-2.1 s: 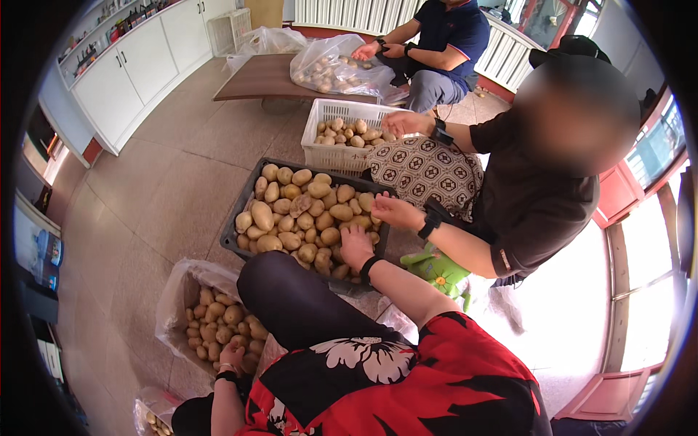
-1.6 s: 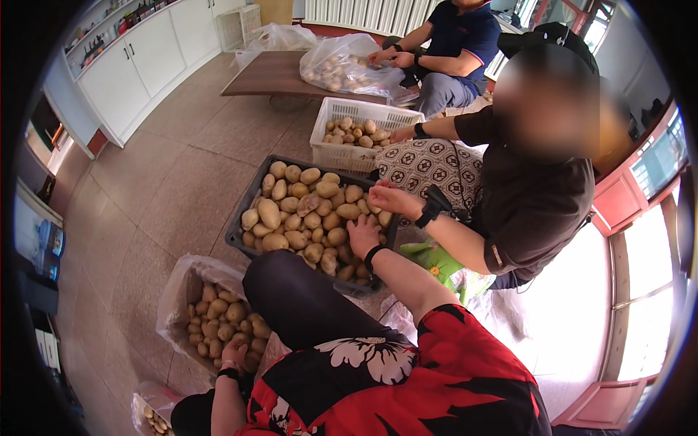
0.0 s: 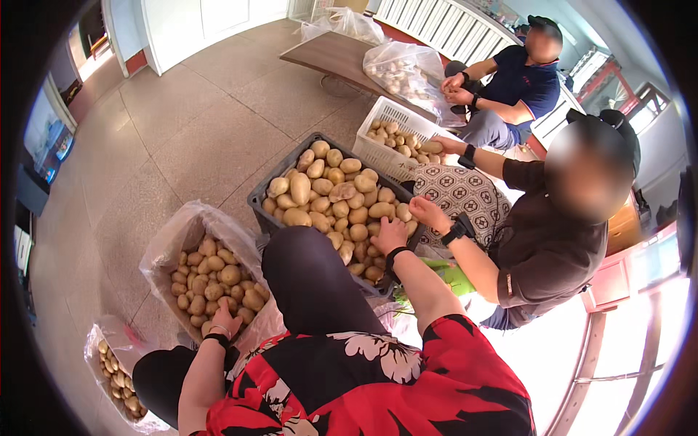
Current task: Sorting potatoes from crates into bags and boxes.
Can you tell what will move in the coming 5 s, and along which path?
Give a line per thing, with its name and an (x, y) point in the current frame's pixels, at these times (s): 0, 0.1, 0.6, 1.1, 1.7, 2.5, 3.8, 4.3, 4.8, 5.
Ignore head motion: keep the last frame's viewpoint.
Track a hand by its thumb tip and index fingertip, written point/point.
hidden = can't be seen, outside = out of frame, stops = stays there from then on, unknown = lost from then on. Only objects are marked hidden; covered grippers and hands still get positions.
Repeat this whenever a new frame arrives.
large oblong yellow potato: hidden hidden hidden (378, 233) (267, 223) (211, 279) (198, 248) (195, 248) (198, 247) (199, 244)
left hand: (240, 320)/(224, 298) (243, 316)/(224, 298) (265, 328)/(253, 309) (265, 322)/(260, 319) (240, 254)/(250, 237) (194, 272)/(210, 272) (204, 249)/(215, 248) (201, 253)/(188, 247) (206, 250)/(190, 250) (210, 252)/(194, 248)
right hand: (375, 238)/(387, 223) (376, 237)/(389, 224) (379, 236)/(393, 224) (379, 238)/(394, 232) (279, 207)/(276, 201) (362, 250)/(361, 248) (386, 255)/(388, 253) (386, 256)/(387, 252) (388, 261)/(390, 257) (388, 264)/(390, 260)

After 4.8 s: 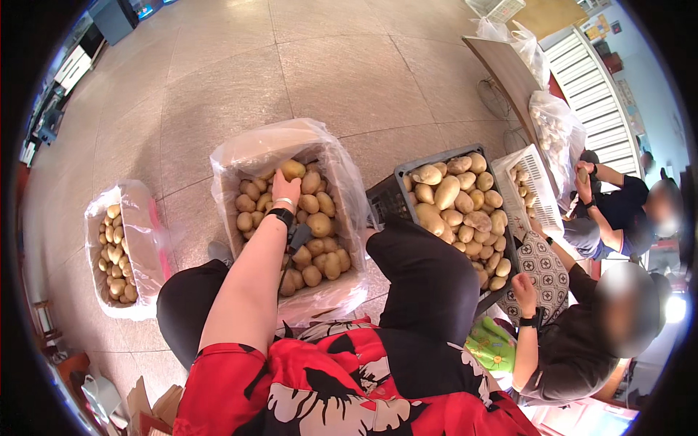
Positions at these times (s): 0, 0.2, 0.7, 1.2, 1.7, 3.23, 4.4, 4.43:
pale oval potato: hidden hidden hidden hidden hidden (487, 267) (292, 203) (291, 198)
left hand: (298, 179)/(278, 167) (301, 183)/(284, 167) (318, 188)/(313, 166) (312, 215)/(309, 191) (315, 253)/(312, 236) (363, 248)/(364, 241) (291, 206)/(285, 199) (289, 204)/(279, 195)
right hand: (468, 301)/(469, 297) (466, 303)/(468, 299) (459, 305)/(461, 301) (438, 305)/(442, 300) (431, 295)/(435, 293) (489, 266)/(486, 264) (467, 287)/(467, 282) (462, 291)/(464, 285)

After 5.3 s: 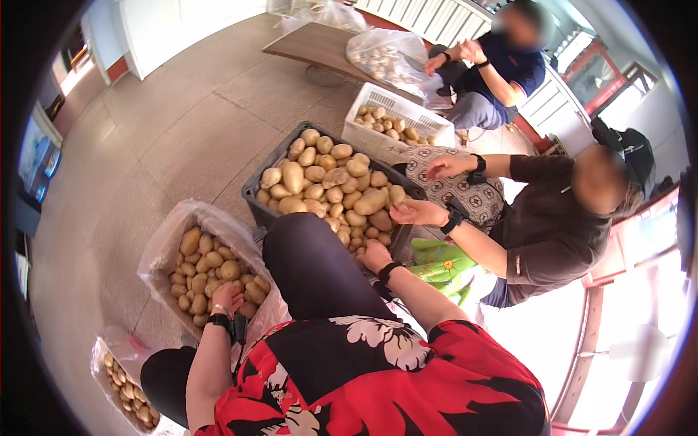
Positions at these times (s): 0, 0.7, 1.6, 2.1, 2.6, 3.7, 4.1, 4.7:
small tan potato: hidden (343, 209) (232, 287) hidden hidden hidden hidden hidden
left hand: (230, 283)/(232, 281) (226, 250)/(228, 242) (226, 286)/(231, 290) (245, 306)/(238, 303) (248, 307)/(241, 305) (208, 277)/(207, 272) (216, 275)/(221, 276) (227, 280)/(231, 282)
right hand: (357, 256)/(367, 247) (341, 209)/(343, 205) (350, 273)/(356, 261) (350, 274)/(356, 265) (350, 274)/(356, 264) (355, 247)/(364, 237) (358, 247)/(362, 239) (348, 249)/(351, 242)

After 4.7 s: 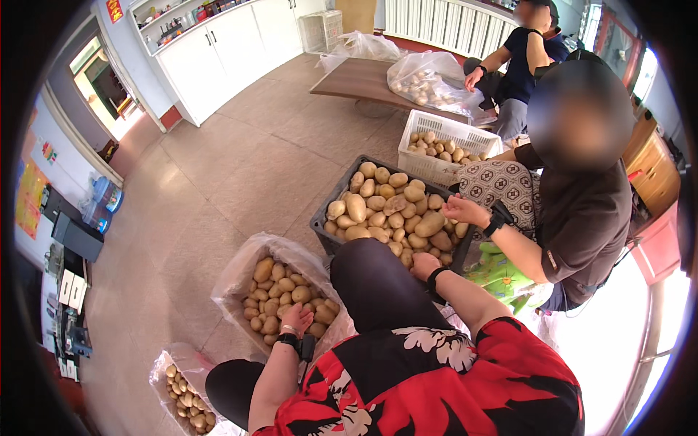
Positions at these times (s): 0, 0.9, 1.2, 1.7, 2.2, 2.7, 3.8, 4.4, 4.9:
oval tan potato: hidden hidden (415, 251) (358, 239) (315, 295) (266, 307) hidden hidden hidden
round tan potato: hidden hidden hidden hidden hidden hidden (426, 273) (329, 271) (309, 297)
left hand: (298, 303)/(302, 305) (309, 304)/(310, 301) (305, 302)/(308, 302) (296, 270)/(307, 264) (306, 286)/(321, 288) (260, 305)/(266, 304) (279, 303)/(288, 309) (285, 271)/(305, 269) (296, 288)/(312, 289)
right hand: (412, 270)/(416, 263) (403, 256)/(416, 256) (409, 254)/(419, 254) (362, 235)/(360, 229) (353, 235)/(352, 221) (437, 265)/(442, 248) (425, 274)/(434, 265) (323, 266)/(324, 260) (345, 240)/(343, 224)

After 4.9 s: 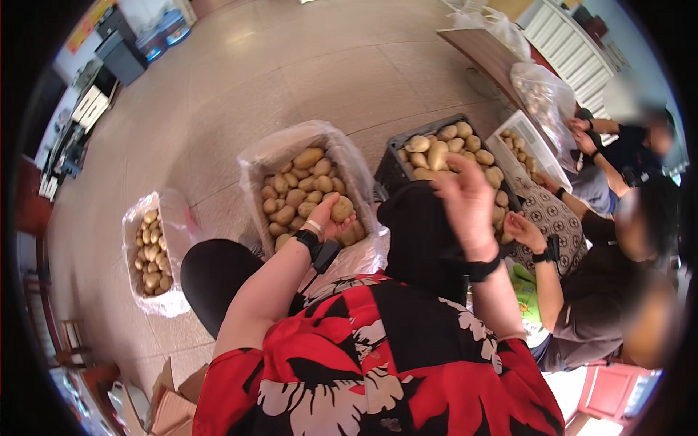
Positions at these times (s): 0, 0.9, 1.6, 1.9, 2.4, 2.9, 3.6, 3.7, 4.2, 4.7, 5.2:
round tan potato: (342, 208) (297, 197) hidden hidden hidden hidden hidden hidden hidden hidden hidden
oval brown potato: hidden hidden hidden hidden (451, 233) (456, 234) (392, 174) (370, 190) (334, 230) (326, 231) (317, 225)
left hand: (335, 193)/(349, 202) (312, 190)/(319, 193) (341, 241)/(339, 235) (332, 243)/(329, 237) (329, 242)/(325, 235) (334, 239)/(331, 235) (363, 168)/(392, 173) (357, 171)/(381, 175) (334, 216)/(335, 220) (332, 215)/(333, 217) (339, 245)/(327, 231)
right hand: (441, 177)/(447, 162) (467, 246)/(473, 240) (457, 251)/(469, 243) (455, 254)/(465, 246) (450, 240)/(464, 235) (452, 239)/(463, 240) (394, 184)/(401, 170) (378, 191)/(385, 173) (471, 217)/(470, 217) (448, 265)/(452, 260) (454, 268)/(457, 262)

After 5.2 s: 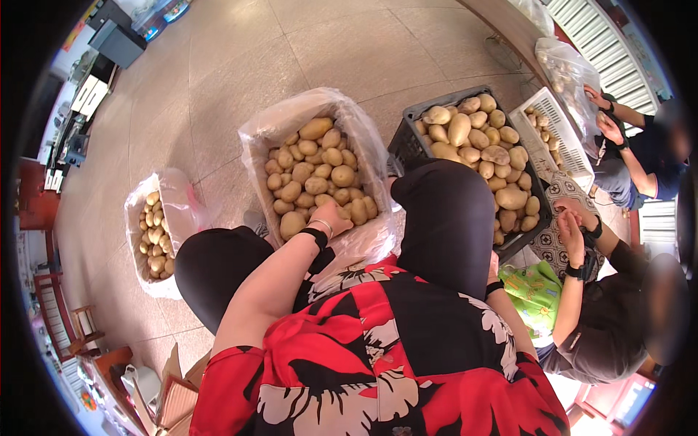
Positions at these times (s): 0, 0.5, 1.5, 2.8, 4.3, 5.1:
oval brown potato: (325, 202) (328, 205) (341, 196) (325, 203) stops
left hand: (349, 224)/(336, 208) (327, 199)/(316, 197) (342, 204)/(341, 190) (320, 222)/(302, 206) (327, 232)/(321, 222) (330, 226)/(325, 216)
right hand: (470, 252)/(473, 245) (468, 256)/(472, 250) (484, 232)/(490, 223) (486, 231)/(488, 228) (471, 236)/(472, 233) (469, 237)/(473, 232)

